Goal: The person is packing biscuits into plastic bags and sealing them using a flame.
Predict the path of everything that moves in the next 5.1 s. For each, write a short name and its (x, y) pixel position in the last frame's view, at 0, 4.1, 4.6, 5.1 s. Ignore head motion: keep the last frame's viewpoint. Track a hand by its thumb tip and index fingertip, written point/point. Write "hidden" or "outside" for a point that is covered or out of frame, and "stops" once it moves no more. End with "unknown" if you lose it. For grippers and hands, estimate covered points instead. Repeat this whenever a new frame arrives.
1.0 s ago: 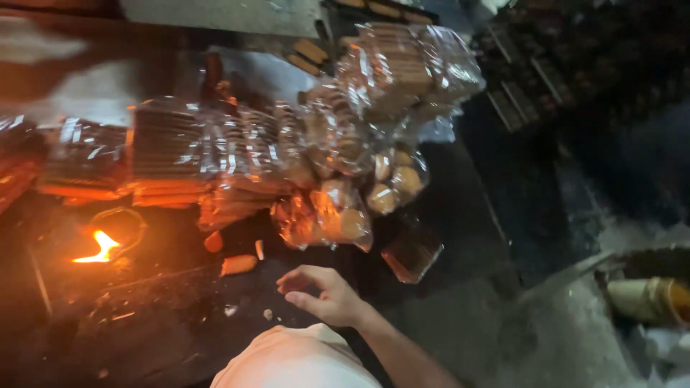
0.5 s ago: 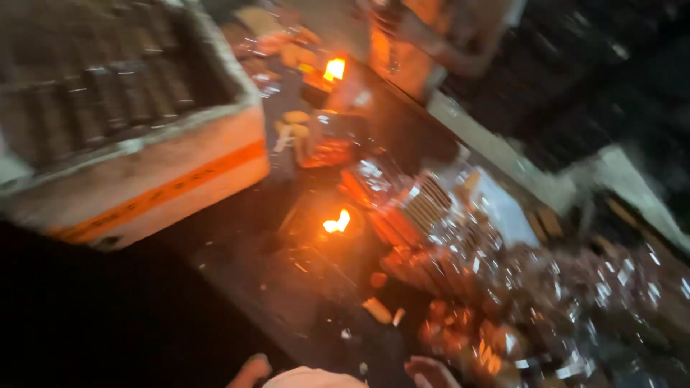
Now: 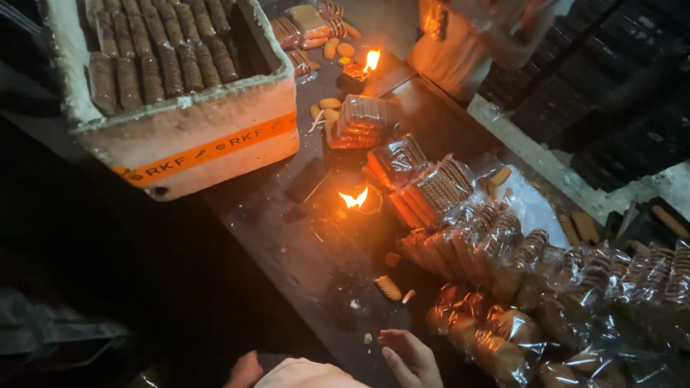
right hand: (386, 352)/(384, 338) (350, 270)/(350, 268) (424, 215)/(423, 217) (432, 216)/(438, 218)

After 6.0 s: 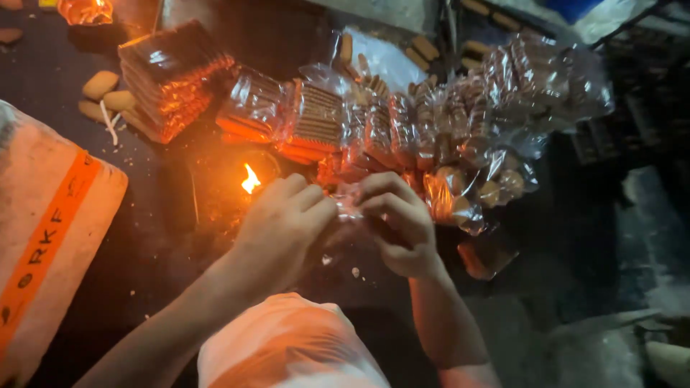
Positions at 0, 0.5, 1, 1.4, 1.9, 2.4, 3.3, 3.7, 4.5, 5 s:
clear plastic bag of ridged biscuits: (345, 210) (340, 251) (280, 228) (291, 229) (299, 230) (286, 223) (308, 211) (310, 199) (306, 206) (300, 212)
left hand: (341, 235)/(329, 219) (325, 259)/(335, 249) (245, 247)/(253, 235) (256, 233)/(258, 223) (278, 230)/(273, 211) (274, 217)/(263, 208) (317, 217)/(297, 188) (318, 192)/(287, 172) (305, 187)/(296, 171) (313, 181)/(315, 159)
right hand: (367, 221)/(363, 214) (360, 246)/(331, 178) (362, 213)/(362, 149) (325, 247)/(320, 206) (324, 213)/(317, 197) (320, 195)/(324, 172) (378, 206)/(352, 172) (355, 209)/(349, 162) (400, 245)/(366, 152) (329, 173)/(319, 169)

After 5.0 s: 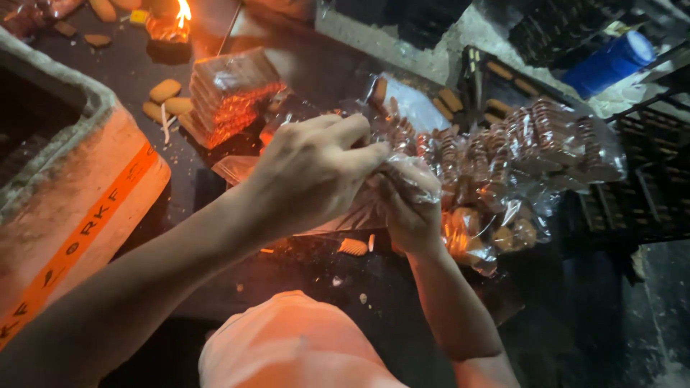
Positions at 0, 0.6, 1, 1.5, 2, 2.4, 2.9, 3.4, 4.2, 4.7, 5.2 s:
clear plastic bag of ridged biscuits: (350, 205) (303, 250) (290, 239) (282, 235) (313, 224) (320, 239) (319, 208) (319, 242) (305, 262) (298, 267) (295, 273)
left hand: (371, 176)/(378, 157) (277, 228)/(275, 229) (266, 213)/(261, 217) (256, 208)/(247, 212) (291, 226)/(276, 233) (310, 261)/(310, 225) (309, 231)/(308, 194) (317, 271)/(300, 225) (287, 268)/(295, 260) (283, 260)/(291, 254) (291, 256)/(288, 252)
right hand: (375, 178)/(368, 174) (326, 227)/(328, 227) (308, 208)/(315, 209) (308, 202)/(311, 200) (348, 212)/(361, 206) (338, 226)/(346, 222) (336, 196)/(343, 188) (346, 237)/(352, 234) (325, 265)/(324, 249) (309, 267)/(312, 263) (312, 273)/(298, 266)

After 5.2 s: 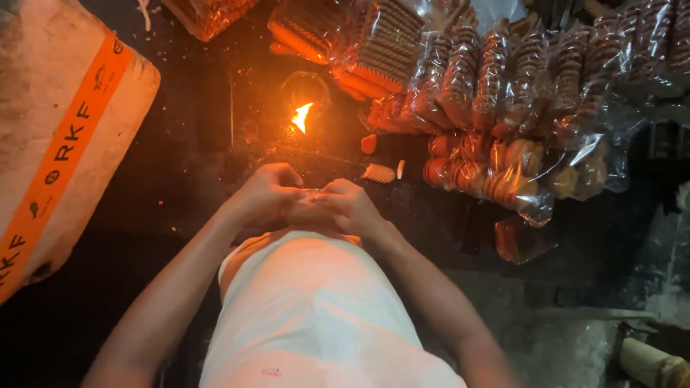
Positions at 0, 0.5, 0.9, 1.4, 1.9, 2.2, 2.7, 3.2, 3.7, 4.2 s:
clear plastic bag of ridged biscuits: (307, 212) (310, 218) (316, 211) (314, 215) (309, 210) (301, 198) (300, 176) (300, 181) (306, 221) (308, 208)
left hand: (303, 195)/(300, 188) (317, 216)/(315, 207) (311, 207)/(312, 204) (312, 200)/(310, 199) (307, 183)/(304, 185) (303, 162)/(289, 150) (294, 131)/(287, 138) (288, 142)/(278, 142) (308, 211)/(295, 203) (315, 220)/(307, 204)
right hand: (327, 213)/(312, 205) (318, 205)/(310, 200) (322, 188)/(320, 189) (323, 200)/(319, 199) (311, 199)/(310, 185) (309, 172)/(310, 171) (306, 134)/(309, 137) (306, 146)/(312, 142) (313, 218)/(315, 211) (316, 195)/(310, 202)

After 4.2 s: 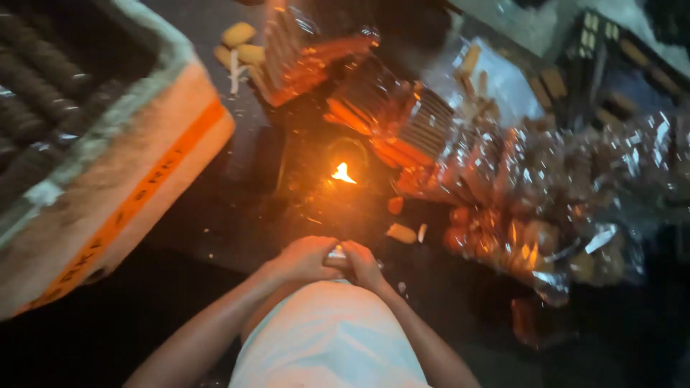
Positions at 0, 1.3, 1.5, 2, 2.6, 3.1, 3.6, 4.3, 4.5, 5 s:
clear plastic bag of ridged biscuits: (336, 259) (354, 242) (357, 262) (430, 316) (575, 349) (568, 326) (565, 334) (606, 330) (620, 321) (621, 320)
sealed clear packet of biscuits: (542, 322) (542, 322) (542, 322) (542, 322) (542, 322) (542, 322) (542, 322) (579, 322) (592, 317) (602, 329)
left hand: (344, 269)/(339, 253) (345, 200)/(348, 212) (362, 232)/(366, 234) (432, 282)/(423, 280) (312, 267)/(306, 263) (324, 290)/(317, 275) (326, 286)/(319, 272) (286, 275)/(279, 264) (282, 281)/(273, 269) (286, 249)/(273, 246)
right hand: (347, 247)/(340, 253) (360, 241)/(376, 221) (366, 255)/(381, 235) (438, 328)/(450, 298) (583, 343)/(606, 365) (574, 318)/(607, 351) (544, 340)/(521, 365) (609, 335)/(574, 360) (623, 328)/(604, 324) (597, 356)/(586, 348)

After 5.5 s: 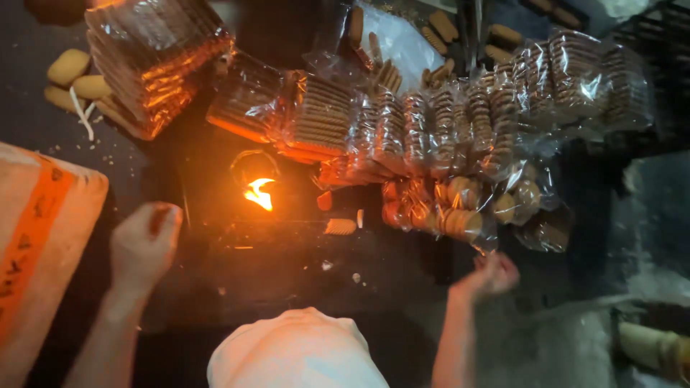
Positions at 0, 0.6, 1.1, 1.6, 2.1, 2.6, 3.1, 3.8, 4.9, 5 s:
left hand: (176, 210)/(172, 208) (158, 297)/(158, 292) (135, 330)/(132, 330) (169, 329)/(165, 328) (169, 277)/(168, 272) (173, 257)/(173, 251) (175, 236)/(176, 232) (156, 223)/(156, 219) (148, 224)/(148, 219) (147, 225)/(147, 220)
right hand: (493, 254)/(501, 259) (300, 98)/(297, 65) (346, 87)/(344, 69) (339, 78)/(340, 58) (346, 148)/(349, 145) (334, 145)/(340, 144) (361, 94)/(358, 85) (346, 87)/(350, 82) (342, 126)/(357, 91) (343, 144)/(352, 99)

